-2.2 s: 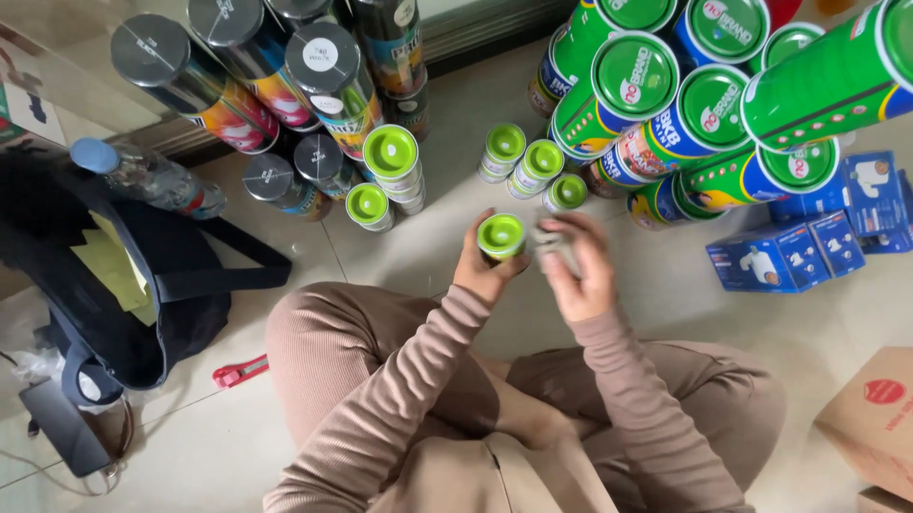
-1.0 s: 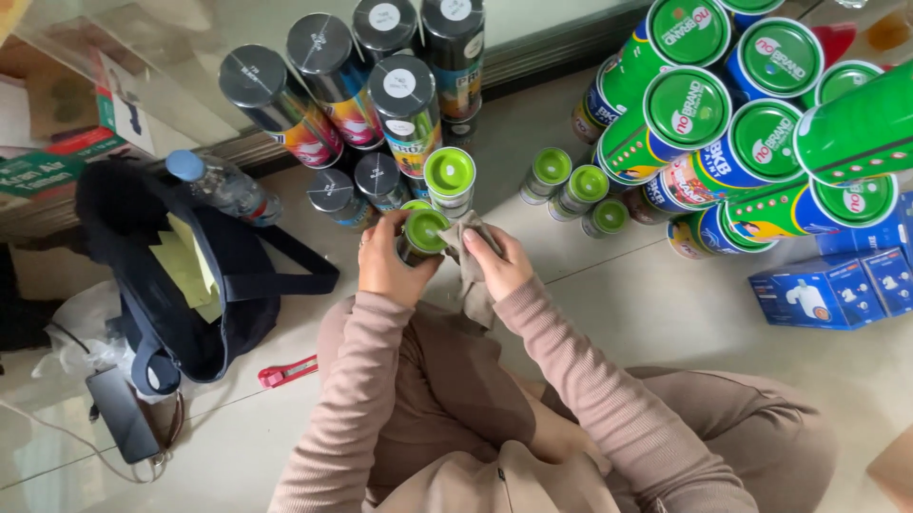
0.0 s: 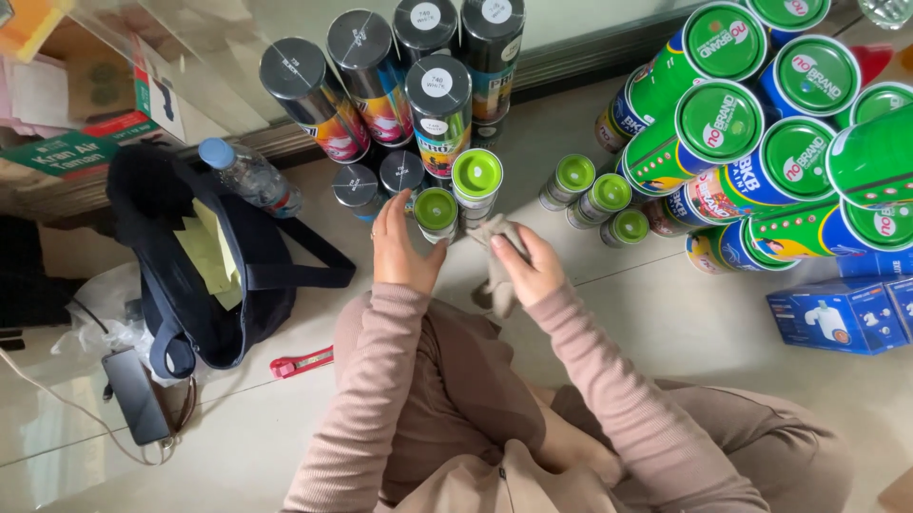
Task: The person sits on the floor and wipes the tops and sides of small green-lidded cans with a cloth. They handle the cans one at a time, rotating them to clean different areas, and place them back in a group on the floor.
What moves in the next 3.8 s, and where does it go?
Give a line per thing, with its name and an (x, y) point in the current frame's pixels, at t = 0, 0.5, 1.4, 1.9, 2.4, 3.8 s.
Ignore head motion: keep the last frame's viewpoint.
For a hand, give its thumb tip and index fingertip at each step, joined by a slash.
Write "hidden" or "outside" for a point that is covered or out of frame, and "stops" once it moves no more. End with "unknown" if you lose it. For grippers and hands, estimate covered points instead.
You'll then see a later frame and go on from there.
grey-beige wiping cloth: (496, 259) (530, 269) (601, 290) (651, 313) (582, 277) (631, 284)
small green-lidded can: (572, 177) (571, 175) (574, 265) (585, 270) (562, 284) (592, 270)
left hand: (443, 243)/(406, 190) (566, 255)/(563, 218) (584, 285)/(584, 238) (591, 286)/(589, 242) (599, 301)/(582, 257) (601, 284)/(573, 246)
right hand: (487, 234)/(489, 223) (565, 199)/(571, 180) (596, 285)/(592, 280) (628, 294)/(634, 280) (572, 284)/(570, 268) (608, 279)/(622, 263)

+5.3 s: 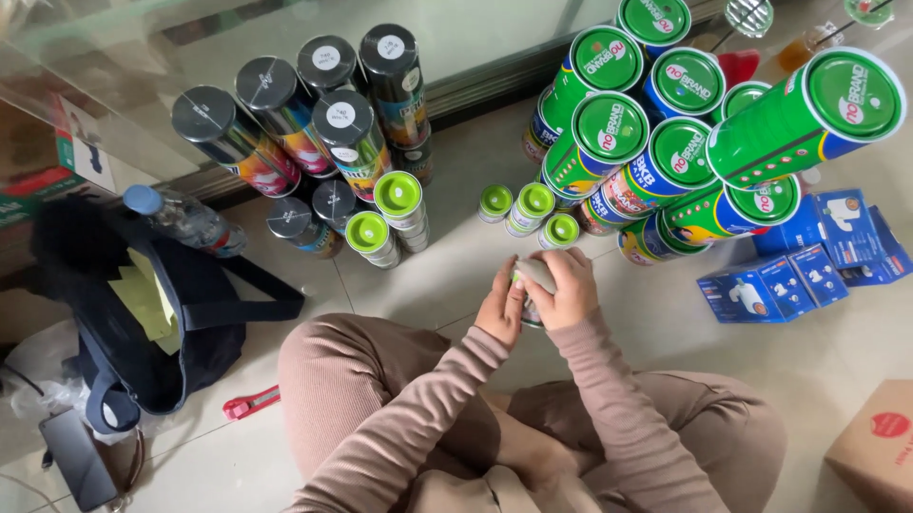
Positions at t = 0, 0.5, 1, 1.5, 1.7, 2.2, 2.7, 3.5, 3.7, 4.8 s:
grey-beige wiping cloth: (535, 275) (551, 256) (498, 289) (512, 304) (570, 283) (518, 268) (541, 272) (494, 290) (478, 263) (527, 239)
small green-lidded can: (528, 296) (533, 298) (484, 272) (492, 276) (506, 275) (514, 287) (523, 284) (414, 248) (356, 234) (354, 216)
left hand: (519, 280)/(514, 252) (520, 275)/(519, 265) (491, 253)/(484, 273) (480, 251)/(473, 273) (498, 260)/(493, 266) (536, 312)/(495, 245) (528, 307)/(501, 241) (445, 267)/(394, 224) (382, 249)/(334, 211) (419, 256)/(351, 210)
right hand: (523, 276)/(531, 258) (531, 258)/(531, 252) (483, 323)/(493, 285) (517, 304)/(506, 296) (576, 263)/(589, 240) (502, 276)/(519, 255) (529, 274)/(538, 259) (498, 257)/(500, 246) (469, 241)/(473, 227) (510, 227)/(520, 210)

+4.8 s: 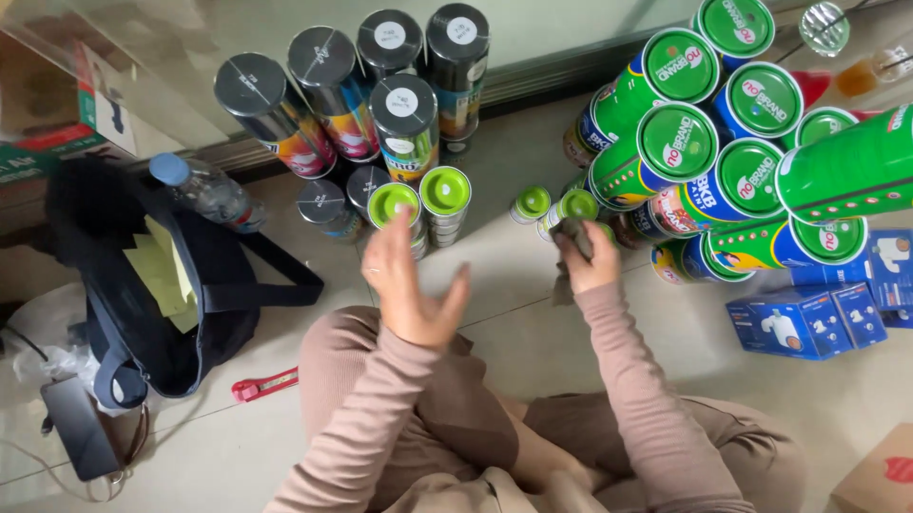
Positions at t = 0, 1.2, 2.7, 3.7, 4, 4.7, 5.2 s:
grey-beige wiping cloth: (569, 254) (570, 321) (544, 276) (578, 307) (592, 322) (581, 343) (585, 334)
small green-lidded can: (576, 209) (540, 311) (550, 315) (548, 334) (558, 348) (555, 341) (556, 340)
left hand: (466, 268)/(405, 215) (550, 332)/(551, 286) (533, 303)/(535, 286) (577, 358)/(551, 310) (569, 382)/(554, 321) (562, 357)/(559, 312) (566, 357)/(558, 313)
right hand: (552, 239)/(565, 222) (554, 309)/(555, 302) (576, 297)/(568, 267) (566, 319)/(566, 302) (581, 326)/(580, 313) (570, 323)/(578, 317) (572, 317)/(576, 313)

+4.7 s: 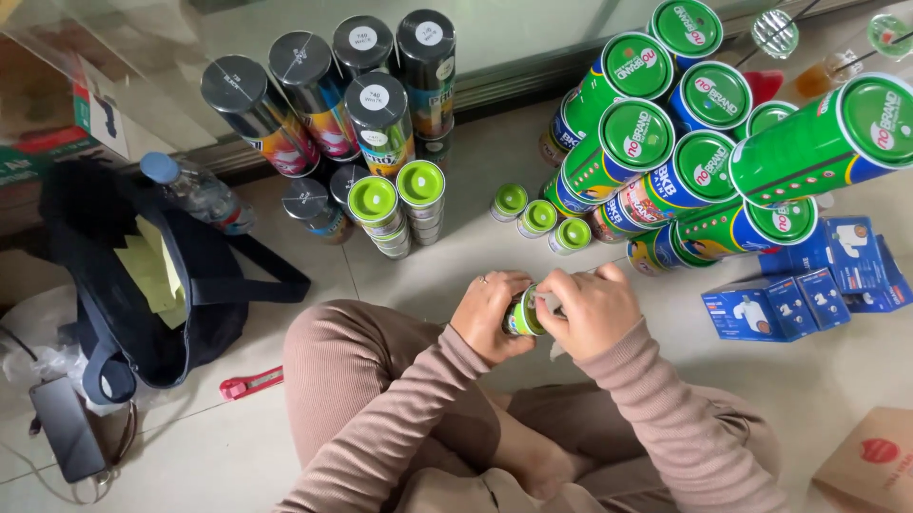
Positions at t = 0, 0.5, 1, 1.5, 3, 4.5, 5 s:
grey-beige wiping cloth: (551, 316) (555, 309) (515, 290) (523, 336) (485, 295) (504, 282) (528, 295)
small green-lidded can: (525, 313) (526, 312) (495, 283) (519, 284) (450, 269) (417, 265) (417, 265)
small green-lidded can: (509, 202) (509, 202) (509, 202) (509, 202) (509, 202) (498, 271) (508, 295)
left hand: (535, 333)/(529, 289) (538, 332)/(529, 289) (506, 300)/(498, 268) (538, 311)/(508, 258) (461, 309)/(427, 240) (499, 297)/(492, 229) (507, 319)/(509, 252)
right hand: (541, 299)/(547, 292) (543, 294)/(546, 289) (533, 294)/(522, 260) (536, 275)/(528, 290) (455, 270)/(458, 253) (493, 286)/(491, 267) (516, 294)/(526, 284)

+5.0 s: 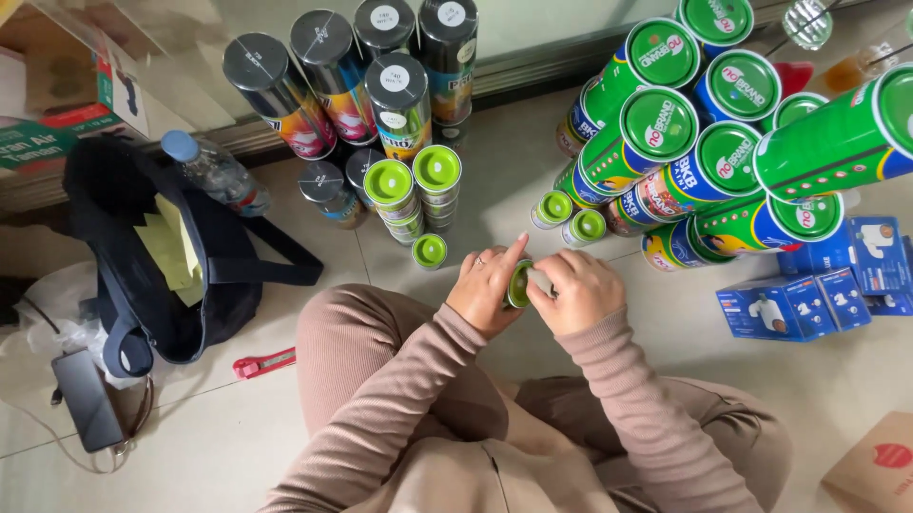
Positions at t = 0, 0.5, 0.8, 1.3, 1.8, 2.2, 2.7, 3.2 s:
grey-beige wiping cloth: (541, 282) (538, 279) (549, 276) (560, 274) (548, 260) (547, 255) (554, 269) (542, 280)
left hand: (518, 307)/(523, 239) (538, 309)/(510, 247) (539, 318)/(527, 272) (517, 270)/(526, 271) (535, 281)/(525, 252) (512, 267)/(515, 251) (530, 288)/(535, 270) (536, 295)/(517, 248)
right hand: (529, 281)/(540, 271) (530, 301)/(528, 274) (571, 270)/(542, 241) (566, 276)/(555, 243) (569, 276)/(556, 261) (559, 267)/(558, 228) (562, 257)/(539, 249) (533, 283)/(534, 267)

